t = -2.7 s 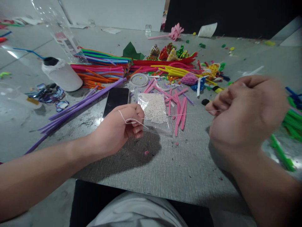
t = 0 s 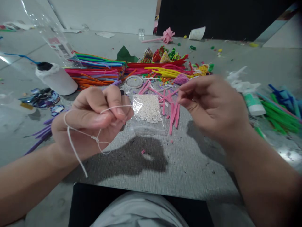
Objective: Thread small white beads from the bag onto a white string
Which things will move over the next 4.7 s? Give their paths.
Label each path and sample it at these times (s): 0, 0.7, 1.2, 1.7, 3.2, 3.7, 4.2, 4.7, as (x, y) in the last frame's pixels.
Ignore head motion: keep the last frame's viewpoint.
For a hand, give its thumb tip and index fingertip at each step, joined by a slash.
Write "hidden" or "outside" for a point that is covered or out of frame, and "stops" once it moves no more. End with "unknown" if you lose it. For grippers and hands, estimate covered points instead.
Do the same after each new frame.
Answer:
white string: (92, 137) (123, 170) (139, 149) (129, 157) (137, 130) (138, 145) (139, 148) (135, 143)
thin beading needle: (180, 99) hidden hidden hidden hidden hidden (158, 124) (158, 119)
left hand: (114, 120)/(97, 126) (153, 148)/(158, 108) (158, 126)/(149, 144) (165, 136)/(166, 141) (136, 113)/(134, 116) (153, 122)/(152, 140) (155, 124)/(153, 141) (152, 117)/(142, 139)
right hand: (180, 102)/(180, 89) (159, 138)/(151, 141) (159, 129)/(158, 129) (158, 132)/(157, 138) (154, 124)/(159, 127) (153, 134)/(152, 129) (163, 126)/(162, 127) (164, 119)/(168, 113)

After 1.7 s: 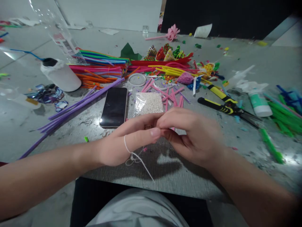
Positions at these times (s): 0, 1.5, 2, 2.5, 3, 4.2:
white string: (132, 154) (139, 128) (141, 142) (142, 145) (138, 140) (137, 140)
left hand: (170, 134)/(169, 139) (139, 111)/(137, 114) (157, 120)/(155, 138) (158, 122)/(156, 138) (156, 115)/(145, 136) (165, 120)/(156, 135)
right hand: (161, 130)/(161, 136) (157, 122)/(163, 125) (156, 132)/(156, 127) (166, 124)/(165, 125) (168, 117)/(172, 111) (159, 121)/(159, 127)

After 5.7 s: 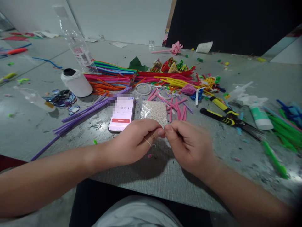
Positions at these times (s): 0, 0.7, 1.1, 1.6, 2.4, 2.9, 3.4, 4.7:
white string: (151, 141) (149, 149) (149, 148) (146, 142) (142, 141) (145, 144) (145, 150) (144, 155)
small white bead: hidden hidden hidden hidden (165, 126) (165, 130) (167, 132) (164, 134)
left hand: (163, 131)/(155, 142) (160, 140)/(156, 149) (158, 139)/(155, 151) (156, 134)/(153, 144) (154, 127)/(151, 137) (155, 130)/(152, 142) (156, 133)/(151, 144) (157, 138)/(152, 148)
right hand: (165, 130)/(167, 141) (164, 137)/(161, 138) (161, 134)/(158, 135) (159, 137)/(158, 136) (165, 129)/(166, 130) (165, 132)/(167, 132) (165, 135)/(167, 134) (164, 135)/(163, 136)

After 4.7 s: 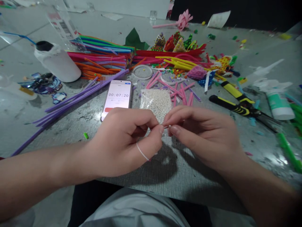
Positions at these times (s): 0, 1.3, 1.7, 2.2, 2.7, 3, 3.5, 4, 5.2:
white string: (143, 153) (144, 153) (144, 153) (146, 149) (147, 149) (147, 148) (144, 144) (145, 141) (143, 144)
thin beading needle: (166, 127) hidden hidden hidden (157, 129) (159, 127) hidden hidden (151, 124)
left hand: (161, 131)/(154, 144) (159, 134)/(156, 146) (158, 133)/(155, 146) (161, 130)/(158, 141) (165, 134)/(162, 141) (168, 134)/(165, 139) (171, 126)/(168, 136) (177, 127)/(171, 136) (170, 135)/(163, 133)
right hand: (169, 128)/(167, 129) (167, 132)/(167, 132) (167, 132)/(167, 132) (166, 130)/(165, 132) (169, 133)/(169, 139) (172, 133)/(173, 139) (177, 127)/(178, 131) (171, 128)/(169, 128) (170, 128)/(171, 128)

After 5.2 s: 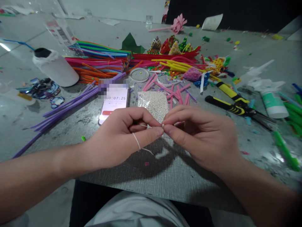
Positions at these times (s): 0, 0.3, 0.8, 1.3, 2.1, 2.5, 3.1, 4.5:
white string: (139, 146) (136, 144) (140, 150) (143, 155) (136, 147) (134, 148) (135, 142) (137, 135)
thin beading needle: (146, 125) (148, 128) (150, 133) (154, 137) (152, 132) (153, 133) (154, 130) (179, 117)
small white bead: (163, 125) (162, 128) (162, 137) (165, 140) (162, 134) (163, 136) (162, 134) hidden
left hand: (165, 136)/(159, 134) (169, 136)/(159, 135) (163, 141)/(157, 143) (164, 148)/(159, 146) (165, 138)/(160, 140) (164, 142)/(159, 144) (166, 134)/(157, 138) (163, 119)/(153, 125)
right hand: (165, 129)/(166, 130) (164, 131)/(167, 133) (168, 139)/(169, 142) (171, 142)/(173, 146) (166, 136)/(163, 136) (168, 136)/(166, 139) (168, 133)/(160, 131) (184, 116)/(191, 118)

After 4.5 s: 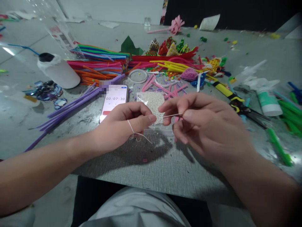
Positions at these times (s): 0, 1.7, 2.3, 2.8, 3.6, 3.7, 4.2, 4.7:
white string: (134, 132) (118, 155) (144, 148) (145, 144) (143, 141) stops
left hand: (158, 117)/(150, 124) (154, 136)/(154, 105) (167, 129)/(163, 129) (163, 124)/(155, 135) (159, 122)/(153, 128) stops

